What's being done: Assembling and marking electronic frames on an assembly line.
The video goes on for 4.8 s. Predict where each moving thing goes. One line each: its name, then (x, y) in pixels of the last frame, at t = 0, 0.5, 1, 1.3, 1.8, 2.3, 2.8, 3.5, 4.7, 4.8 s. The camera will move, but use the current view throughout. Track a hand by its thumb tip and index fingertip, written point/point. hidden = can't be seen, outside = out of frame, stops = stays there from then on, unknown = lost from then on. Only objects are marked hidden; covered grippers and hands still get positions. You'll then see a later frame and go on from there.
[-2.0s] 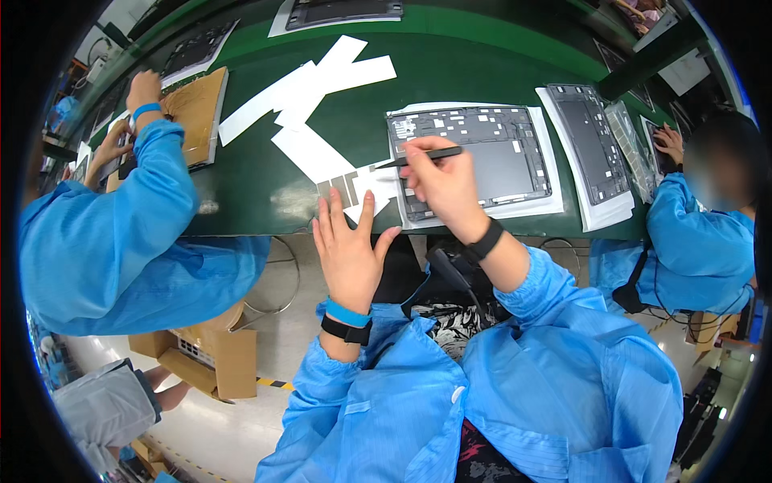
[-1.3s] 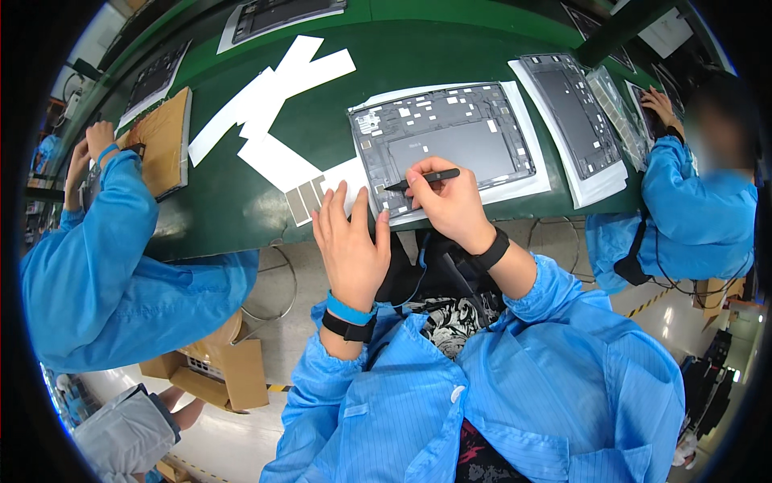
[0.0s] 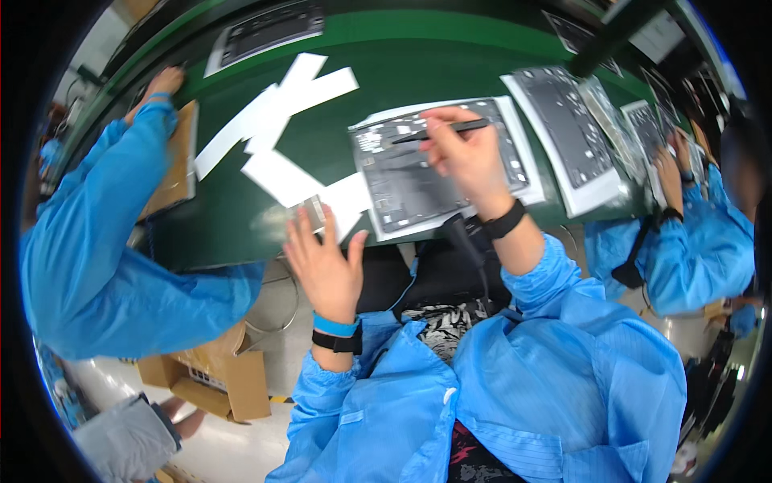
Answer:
black tweezers: (442, 130) (543, 153) (537, 154) (536, 155) (538, 155) (540, 156) (540, 155) (538, 156) (507, 154) (508, 154)
gray tablet frame on white sheet: (442, 163) (442, 163) (442, 163) (442, 163) (442, 163) (442, 163) (442, 163) (442, 163) (431, 144) (433, 136)
left hand: (359, 233)/(324, 204) (504, 192)/(491, 159) (502, 195)/(487, 157) (511, 198)/(500, 159) (510, 198)/(498, 160) (509, 198)/(497, 160) (512, 199)/(506, 163) unknown
right hand: (429, 120)/(420, 118) (534, 148)/(528, 148) (528, 153)/(525, 151) (526, 153)/(526, 151) (530, 152)/(526, 151) (530, 150)/(526, 148) (531, 153)/(527, 151) (529, 153)/(526, 151) (508, 157)/(516, 155) (507, 157)/(515, 155)

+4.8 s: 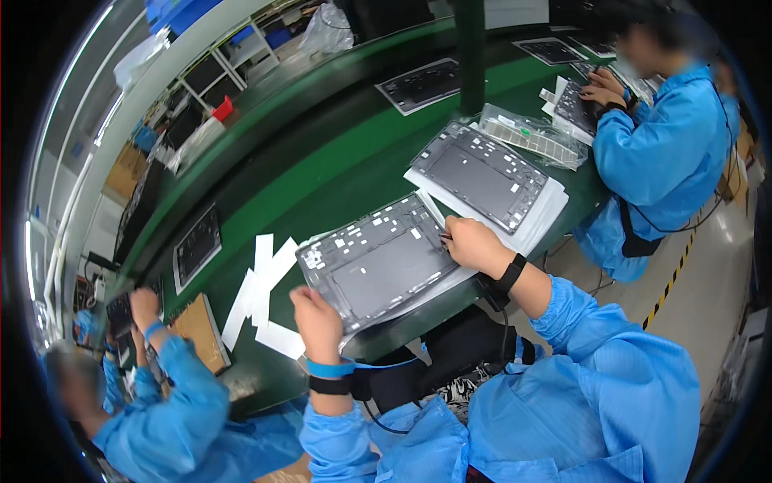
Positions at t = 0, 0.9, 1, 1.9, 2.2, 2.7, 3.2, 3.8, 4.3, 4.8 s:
black tweezers: (446, 237) (457, 281) (457, 280) (471, 230) (472, 231) (467, 246) (337, 331) (345, 324) (381, 315) (379, 313)
gray tablet frame on white sheet: (376, 260) (299, 164) (287, 165) hidden hidden hidden hidden hidden hidden hidden
gray tablet frame on white sheet: (422, 86) (422, 86) (422, 86) (337, 242) (368, 291) (386, 284) stops
left hand: (313, 289)/(309, 289) (331, 125)/(324, 127) (376, 113)/(378, 121) (241, 297)/(251, 291) (327, 342)/(313, 330) (347, 337)/(332, 326) (359, 362)/(337, 345) (363, 360)/(340, 345) (366, 352)/(347, 339) (365, 352)/(348, 339)
right hand: (446, 241)/(454, 233) (456, 277)/(464, 271) (456, 279)/(464, 272) (461, 189)/(429, 204) (449, 246)/(443, 235) (460, 248)/(457, 238) (321, 334)/(331, 339) (330, 325)/(328, 320) (367, 317)/(365, 313) (366, 317)/(367, 317)

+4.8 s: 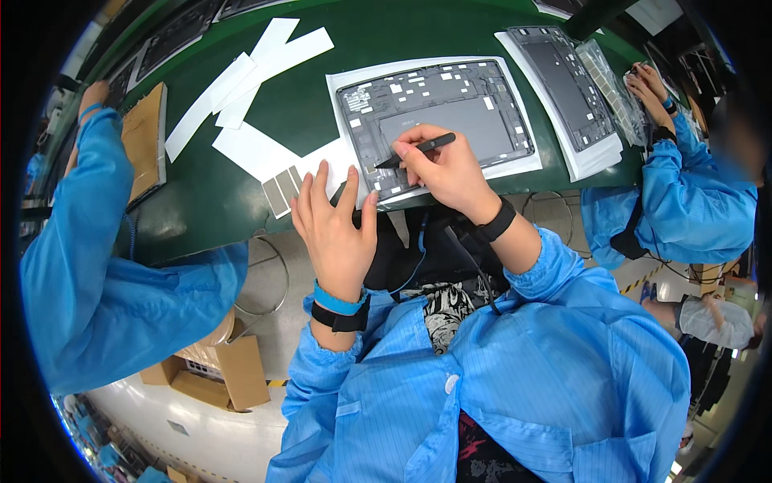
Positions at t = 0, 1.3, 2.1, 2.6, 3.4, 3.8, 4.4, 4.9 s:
black tweezers: (416, 151) (337, 159) (397, 98) (397, 98) (394, 92) (393, 95) (334, 150) (413, 105)
left hand: (369, 196)/(353, 171) (374, 214)/(343, 189) (376, 160)/(347, 138) (368, 161)/(352, 132) (367, 157)/(352, 129) (387, 145)/(355, 120) (354, 216)/(317, 186) (354, 211)/(317, 184)
right hand: (399, 148)/(396, 150) (323, 162)/(331, 165) (384, 95)/(379, 94) (383, 96)/(381, 97) (378, 92)/(378, 92) (378, 90)/(381, 96) (321, 155)/(326, 155) (399, 96)/(383, 92)

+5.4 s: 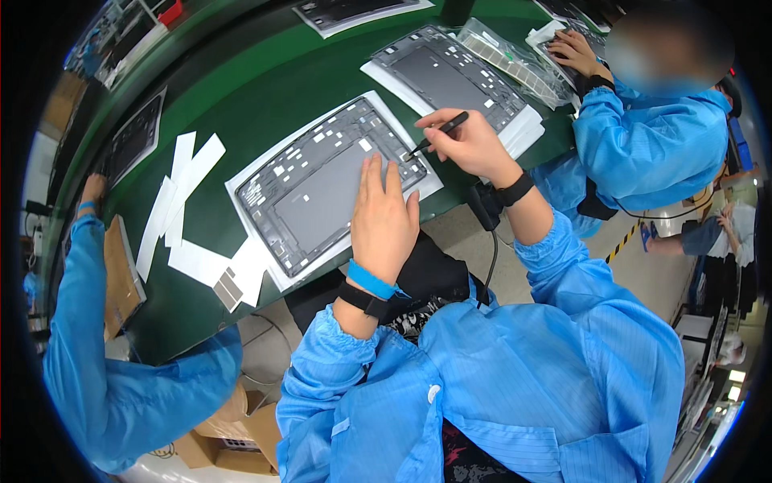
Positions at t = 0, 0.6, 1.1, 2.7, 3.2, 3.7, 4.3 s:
black tweezers: (439, 133) (428, 133) (432, 128) (436, 160) (422, 164) (438, 116) (421, 146)
gray tablet frame on white sheet: (329, 185) (329, 185) (329, 185) (224, 58) (64, 262) stops
gray tablet frame on white sheet: hidden hidden hidden (335, 0) (302, 22) (267, 19) (302, 195)
left hand: (410, 192)/(390, 165) (419, 184)/(397, 153) (421, 181)/(399, 152) (219, 71)/(211, 74) (245, 58)/(245, 63) (169, 77)/(176, 78) (264, 253)/(247, 247)
right hand: (427, 132)/(418, 127) (418, 136)/(416, 132) (419, 133)/(418, 131) (416, 166)/(425, 164) (410, 168)/(415, 165) (419, 107)/(403, 116) (404, 155)/(411, 148)

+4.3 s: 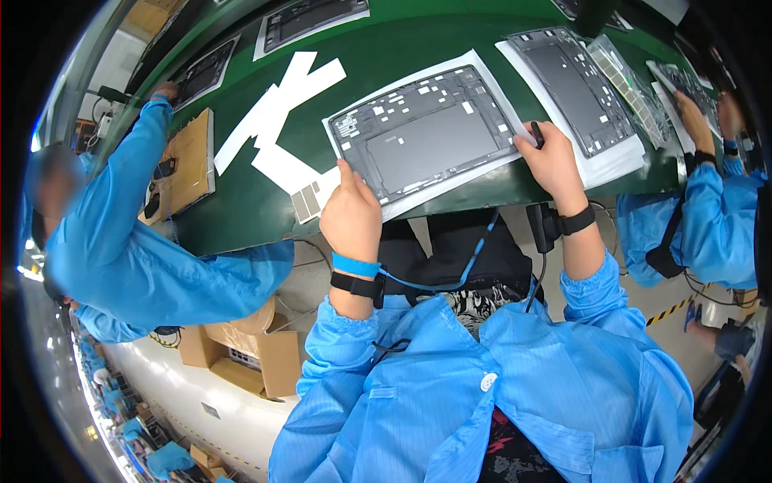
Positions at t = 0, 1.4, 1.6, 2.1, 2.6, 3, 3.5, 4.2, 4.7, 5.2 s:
black tweezers: (537, 134) (364, 134) (384, 116) (381, 119) (383, 115) (411, 99) (344, 162) (405, 164) (401, 168) (402, 172)
left hand: (359, 178)/(342, 168) (361, 214)/(344, 190) (356, 188)/(341, 178) (363, 176)/(346, 162) (364, 170)/(347, 153) (370, 175)/(340, 151) (367, 216)/(339, 192) (382, 208)/(357, 186) stops
right hand: (519, 136)/(527, 133) (348, 131)/(347, 127) (366, 114)/(366, 111) (362, 119)/(368, 117) (362, 117)/(370, 118) (386, 87)/(392, 99) (330, 165)/(342, 164) (388, 161)/(392, 158) (384, 165)/(387, 165) (387, 167)/(388, 167)

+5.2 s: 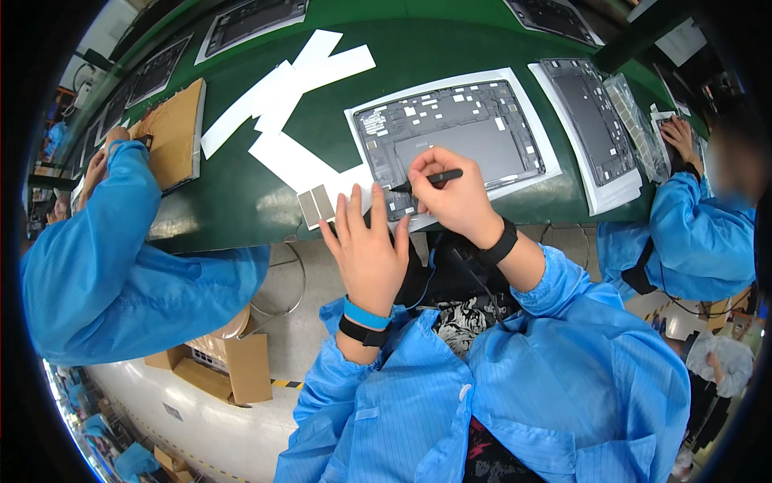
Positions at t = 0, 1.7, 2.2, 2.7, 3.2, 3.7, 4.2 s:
black tweezers: (427, 181) (573, 136) (559, 136) (553, 135) (569, 131) (585, 145) (535, 138)
left hand: (402, 219)/(378, 190) (489, 228)/(487, 200) (529, 200)/(525, 166) (529, 199)/(526, 161) (534, 185)/(520, 148) (533, 180)/(515, 152) (396, 151)/(374, 156)
right hand: (412, 175)/(412, 175) (567, 128)/(565, 121) (547, 134)/(547, 131) (544, 137)/(543, 131) (563, 126)/(565, 123) (587, 118)/(568, 144) (527, 136)/(541, 140)

